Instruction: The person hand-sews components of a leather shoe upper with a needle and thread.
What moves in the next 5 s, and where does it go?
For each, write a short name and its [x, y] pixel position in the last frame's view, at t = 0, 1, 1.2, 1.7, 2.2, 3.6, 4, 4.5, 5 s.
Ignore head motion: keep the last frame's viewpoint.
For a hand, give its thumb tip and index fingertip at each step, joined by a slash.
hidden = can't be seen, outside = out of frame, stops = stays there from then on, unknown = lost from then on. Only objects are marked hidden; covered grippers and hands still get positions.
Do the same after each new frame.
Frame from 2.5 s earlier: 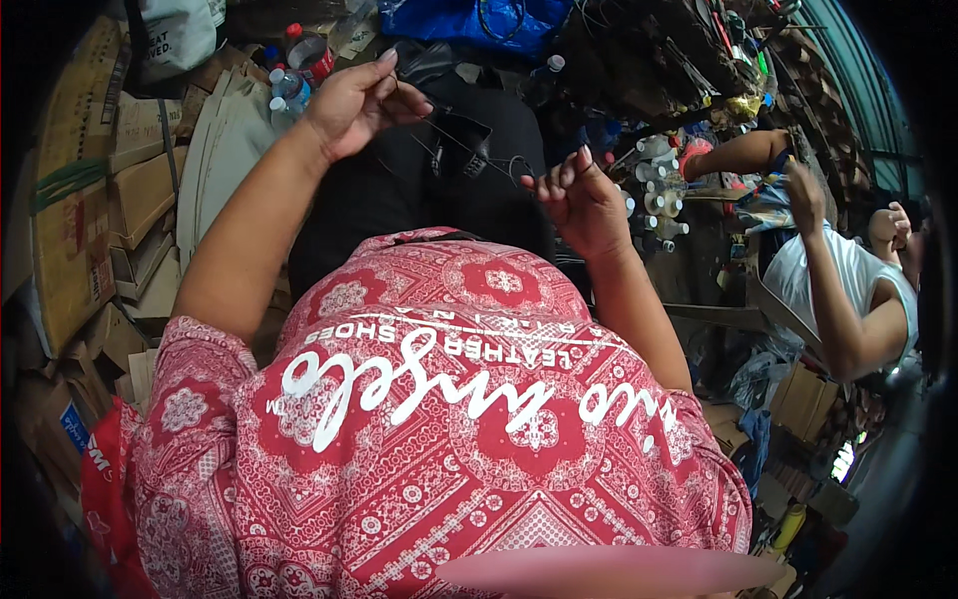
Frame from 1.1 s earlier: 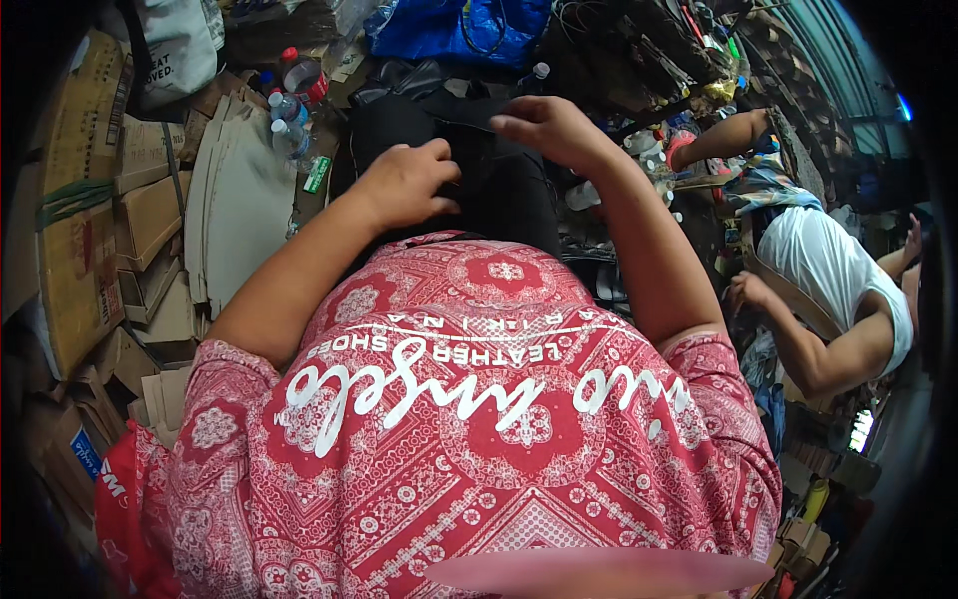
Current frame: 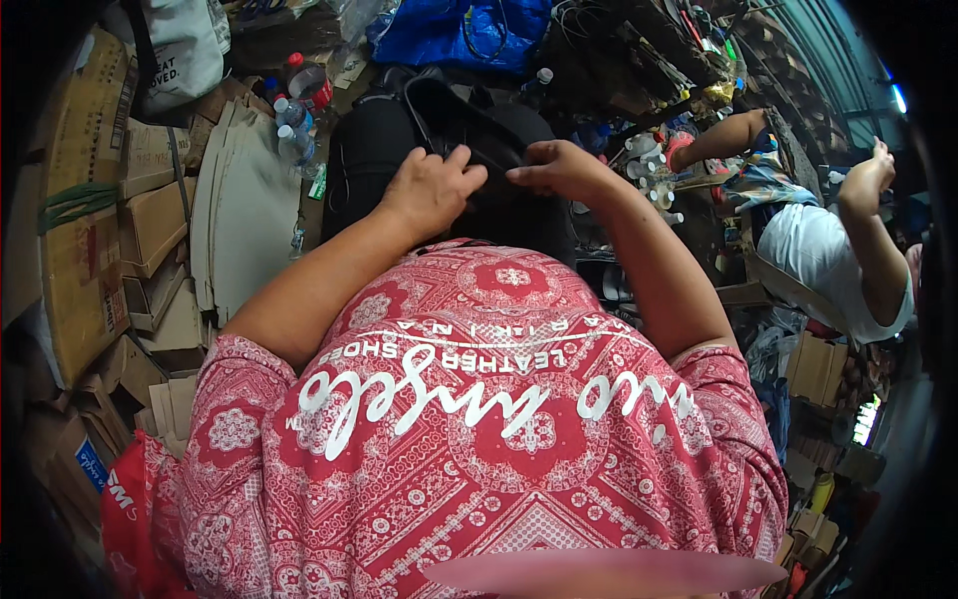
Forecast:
black leather shoe upper: [467, 132] [482, 120] [487, 121] [483, 119] [510, 118] [456, 187] [471, 220] [449, 215] [460, 214]
left hand: [461, 201]/[473, 178] [434, 169]/[445, 147] [321, 183]/[332, 166] [290, 250]/[263, 196] [397, 175]/[404, 136] [360, 195]/[362, 153] [356, 208]/[359, 168] [348, 210]/[348, 170] [343, 211]/[339, 174]
right hand: [507, 182]/[520, 182] [519, 152]/[528, 164] [520, 148]/[530, 162] [515, 146]/[526, 158] [540, 160]/[550, 173] [464, 176]/[470, 174] [470, 207]/[465, 204] [463, 210]/[459, 206] [453, 213]/[464, 206]

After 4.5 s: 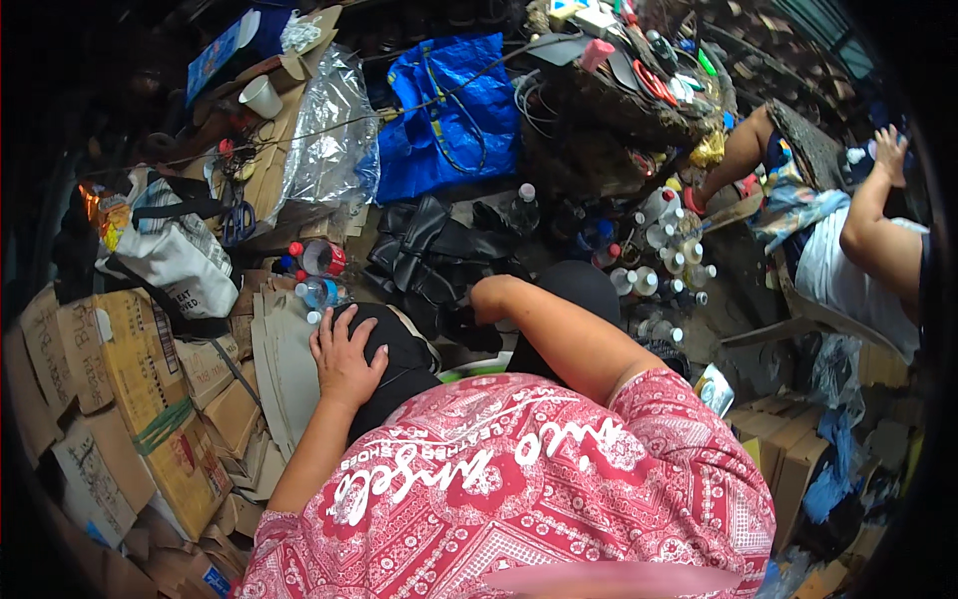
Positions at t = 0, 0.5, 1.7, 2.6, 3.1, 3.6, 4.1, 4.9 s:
black leather shoe upper: [476, 326] [488, 322] [499, 301] [529, 291] [520, 300] [452, 276] [499, 307] [493, 295]
left hand: [379, 351]/[371, 322] [376, 352]/[366, 325] [338, 327]/[356, 329] [283, 478]/[304, 443] [383, 319]/[372, 294] [419, 323]/[407, 283] [466, 339]/[463, 324] [461, 294]/[444, 257]
right hand: [486, 320]/[485, 315] [481, 323]/[491, 313] [506, 301]/[518, 292] [533, 294]/[546, 287] [519, 300]/[528, 294] [502, 295]/[515, 285] [550, 341]/[567, 345] [528, 311]/[537, 317]

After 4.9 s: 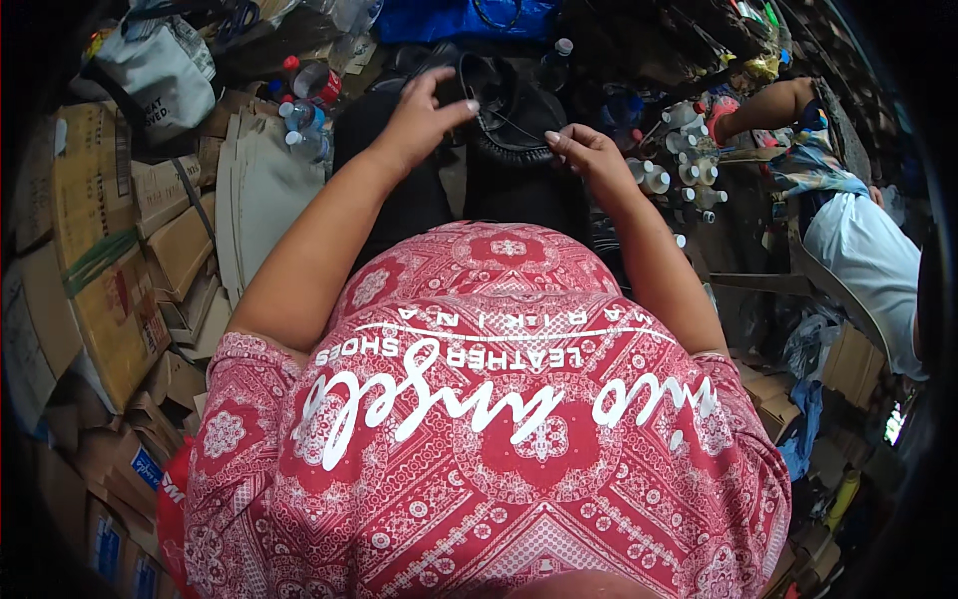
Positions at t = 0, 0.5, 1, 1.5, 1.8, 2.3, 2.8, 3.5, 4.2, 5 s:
black leather shoe upper: [509, 114] [501, 113] [482, 108] [494, 109] [497, 118] [489, 110] [483, 115] [481, 141] [476, 153] [493, 141]
left hand: [471, 106]/[453, 73] [472, 197]/[476, 189] [434, 125]/[432, 119] [461, 89]/[447, 95] [475, 114]/[454, 110] [460, 110]/[438, 126] [437, 133]/[442, 129] [430, 164]/[443, 153] [496, 140]/[491, 131] [495, 145]/[491, 143]
right hand: [549, 137]/[555, 149] [539, 129]/[550, 146] [522, 126]/[534, 143] [518, 129]/[530, 147] [521, 132]/[531, 150] [525, 135]/[533, 149] [510, 137]/[518, 146] [504, 145]/[512, 150] [517, 162]/[519, 163] [601, 184]/[595, 187]

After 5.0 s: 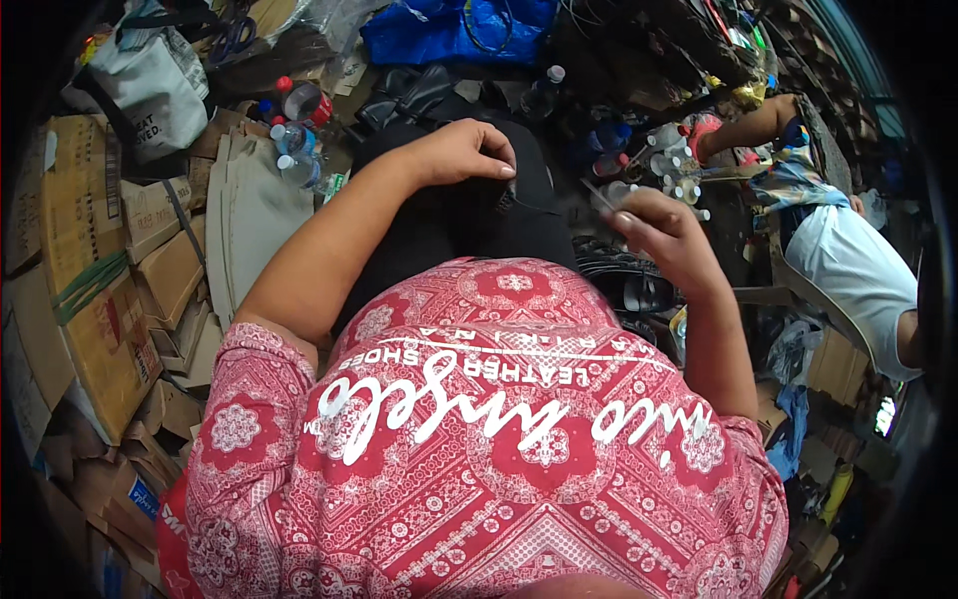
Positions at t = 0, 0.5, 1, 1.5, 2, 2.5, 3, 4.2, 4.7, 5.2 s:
black leather shoe upper: [509, 172] [500, 184] [500, 185] [500, 194] [498, 199] [501, 201] [495, 201] [494, 182] stops
sewing needle with thread: [596, 195] [528, 186] [529, 190] [520, 202] [516, 200] [533, 200] [518, 196] [524, 202] [521, 192] [520, 193]
left hand: [511, 178]/[506, 173] [503, 179]/[517, 177] [504, 178]/[519, 177] [509, 192]/[520, 191] [509, 190]/[520, 190] [508, 199]/[525, 192] [505, 198]/[521, 187] unknown
right hand: [613, 222]/[607, 224] [563, 207]/[541, 188] [562, 208]/[540, 191] [552, 221]/[533, 207] [545, 219]/[531, 207] [560, 206]/[541, 201] [540, 210]/[527, 198] [547, 211]/[530, 198] [541, 219]/[528, 201] [544, 221]/[530, 199]

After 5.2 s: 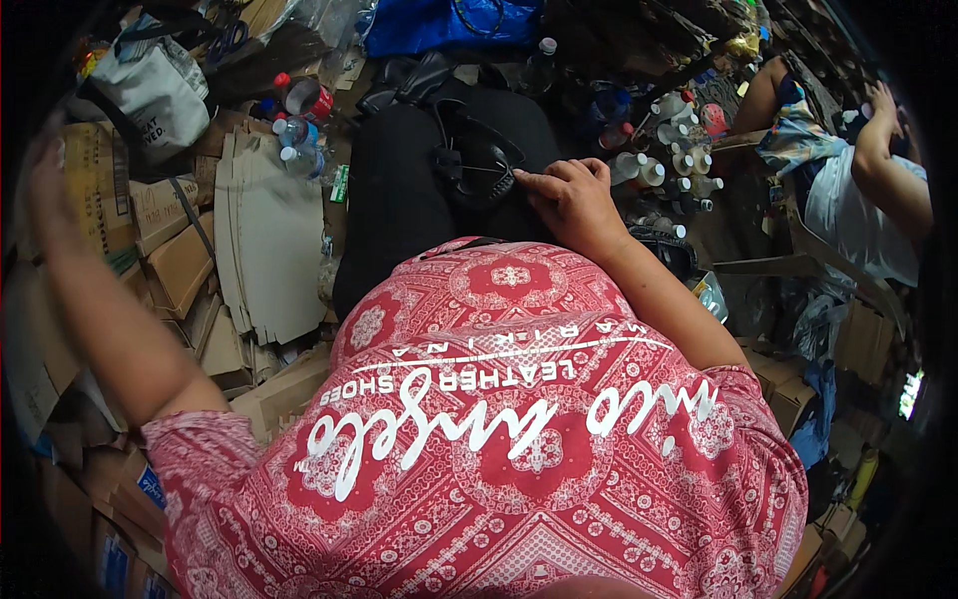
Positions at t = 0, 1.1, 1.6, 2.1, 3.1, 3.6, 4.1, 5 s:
black leather shoe upper: [476, 157] [485, 162] stops
left hand: [81, 103]/[83, 95] [470, 174]/[485, 166] [477, 179]/[489, 171] [469, 180]/[480, 173] [471, 178]/[477, 163] [482, 171]/[487, 161] [482, 168]/[483, 157] [474, 174]/[477, 167]
right hand: [537, 198]/[520, 177] [543, 178]/[523, 171] [540, 183]/[519, 174] [538, 188]/[517, 172] [524, 183]/[512, 164] [514, 172]/[518, 169] [531, 185]/[534, 174] [533, 172]/[535, 163]

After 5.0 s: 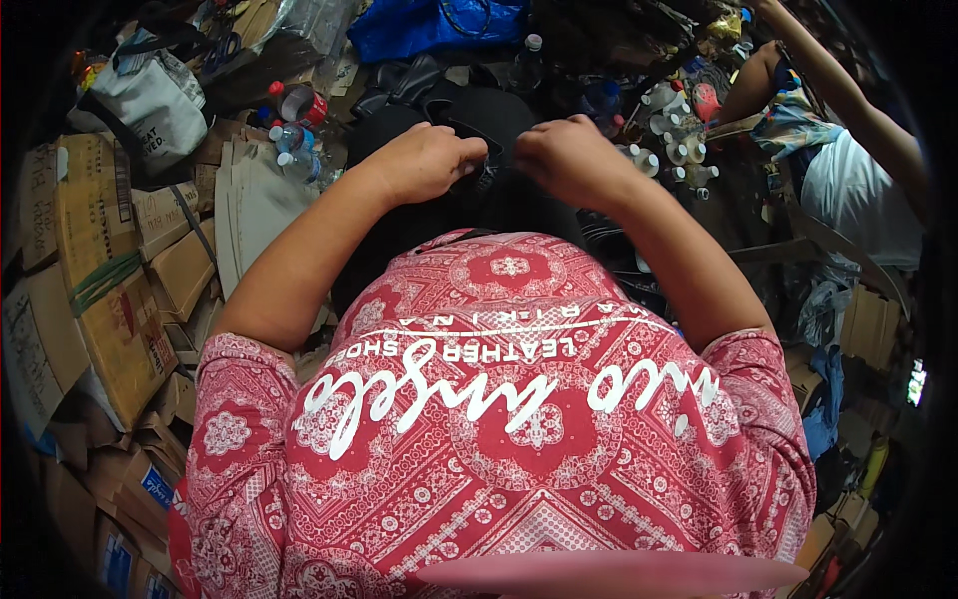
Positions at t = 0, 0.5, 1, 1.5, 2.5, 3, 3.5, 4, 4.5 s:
black leather shoe upper: [479, 157] [466, 156] [466, 156] [466, 156] [472, 163] [475, 166] [480, 171] [467, 178] [460, 153]
sewing needle with thread: [501, 162] [509, 171] [502, 152] [517, 164] [503, 159] [495, 163] [497, 171] [492, 170] [423, 146]
left hand: [468, 166]/[471, 159] [321, 172]/[331, 163] [205, 60]/[243, 64] [138, 185]/[133, 179] [479, 162]/[484, 151] [480, 167]/[491, 159] [474, 178]/[499, 170] [478, 158]/[481, 143] [354, 116]/[366, 118]
right hand: [525, 162]/[528, 153] [595, 182]/[586, 176] [632, 73]/[608, 84] [665, 193]/[660, 179] [524, 162]/[515, 152] [512, 183]/[506, 169] [529, 181]/[509, 176] [504, 174]/[504, 168] [722, 142]/[698, 118]

